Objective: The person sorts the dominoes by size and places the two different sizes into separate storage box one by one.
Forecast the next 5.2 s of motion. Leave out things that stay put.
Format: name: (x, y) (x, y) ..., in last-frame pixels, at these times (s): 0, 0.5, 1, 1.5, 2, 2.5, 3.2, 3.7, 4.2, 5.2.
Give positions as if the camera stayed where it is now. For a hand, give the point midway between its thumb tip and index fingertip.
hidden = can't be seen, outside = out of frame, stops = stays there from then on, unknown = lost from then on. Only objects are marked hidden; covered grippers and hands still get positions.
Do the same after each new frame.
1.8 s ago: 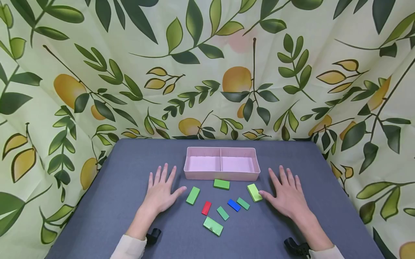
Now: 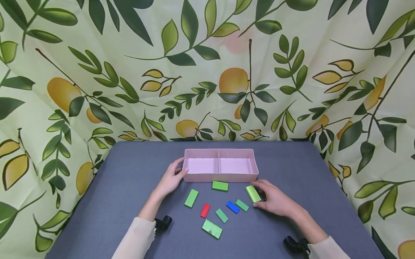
large lime-green domino: (253, 194) (252, 195) (251, 196) (251, 195) (250, 191) (247, 183) (241, 165) (233, 159) (227, 161) (223, 165)
right hand: (255, 195) (254, 196) (253, 197) (253, 197) (252, 193) (249, 186) (243, 168) (234, 161) (228, 163) (224, 166)

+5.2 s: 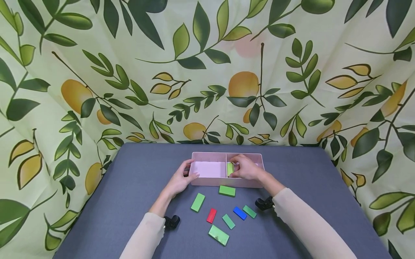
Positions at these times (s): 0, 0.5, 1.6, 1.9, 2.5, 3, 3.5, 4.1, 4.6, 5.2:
large green domino: (227, 191) (227, 191) (227, 191) (227, 191) (226, 191) (222, 195) (220, 195) (218, 199) (218, 199) (224, 194)
right hand: (232, 170) (237, 168) (234, 190) (234, 193) (233, 198) (227, 203) (223, 200) (219, 203) (218, 203) (223, 197)

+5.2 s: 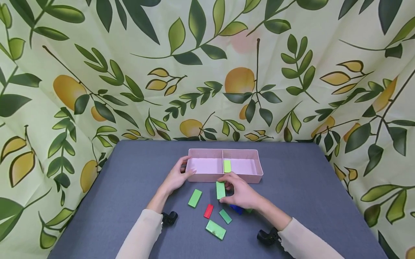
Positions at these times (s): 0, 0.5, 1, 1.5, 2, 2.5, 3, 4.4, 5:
large green domino: (220, 190) (230, 173) (234, 162) (234, 163) (234, 165) stops
right hand: (220, 193) (230, 176) (236, 164) (235, 163) (235, 165) (235, 166) (236, 162) (214, 185) (202, 192)

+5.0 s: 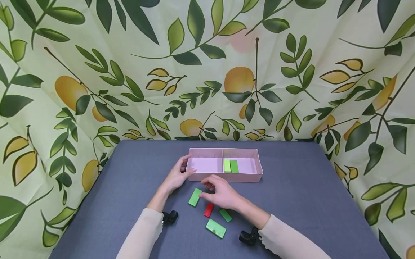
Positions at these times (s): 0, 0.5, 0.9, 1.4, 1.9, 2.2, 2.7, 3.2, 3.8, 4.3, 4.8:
large green domino: (195, 197) (195, 197) (195, 197) (197, 197) (197, 199) (200, 199) (211, 198) (221, 188) (235, 168) (241, 163) (242, 162)
right hand: (202, 191) (197, 196) (194, 199) (196, 200) (194, 202) (199, 201) (208, 199) (218, 189) (232, 167) (239, 162) (240, 161)

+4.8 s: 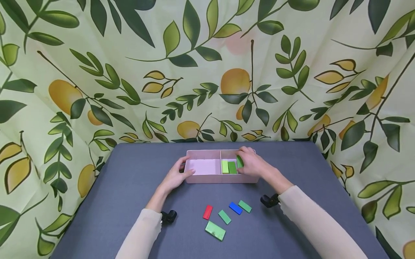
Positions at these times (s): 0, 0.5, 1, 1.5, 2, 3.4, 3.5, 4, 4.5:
right hand: (238, 162) (236, 167) (235, 167) (234, 165) (231, 173) (213, 233) (212, 237) (215, 241) (215, 235)

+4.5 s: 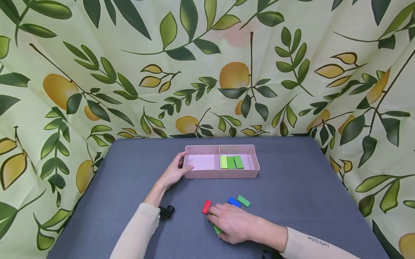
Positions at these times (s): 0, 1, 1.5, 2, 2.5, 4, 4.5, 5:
large glossy green domino: (217, 228) (228, 195) (238, 173) (244, 161) (246, 156) (244, 160) (243, 160) (246, 162)
right hand: (214, 230) (225, 195) (236, 174) (243, 161) (244, 157) (245, 163) (243, 163) (243, 160)

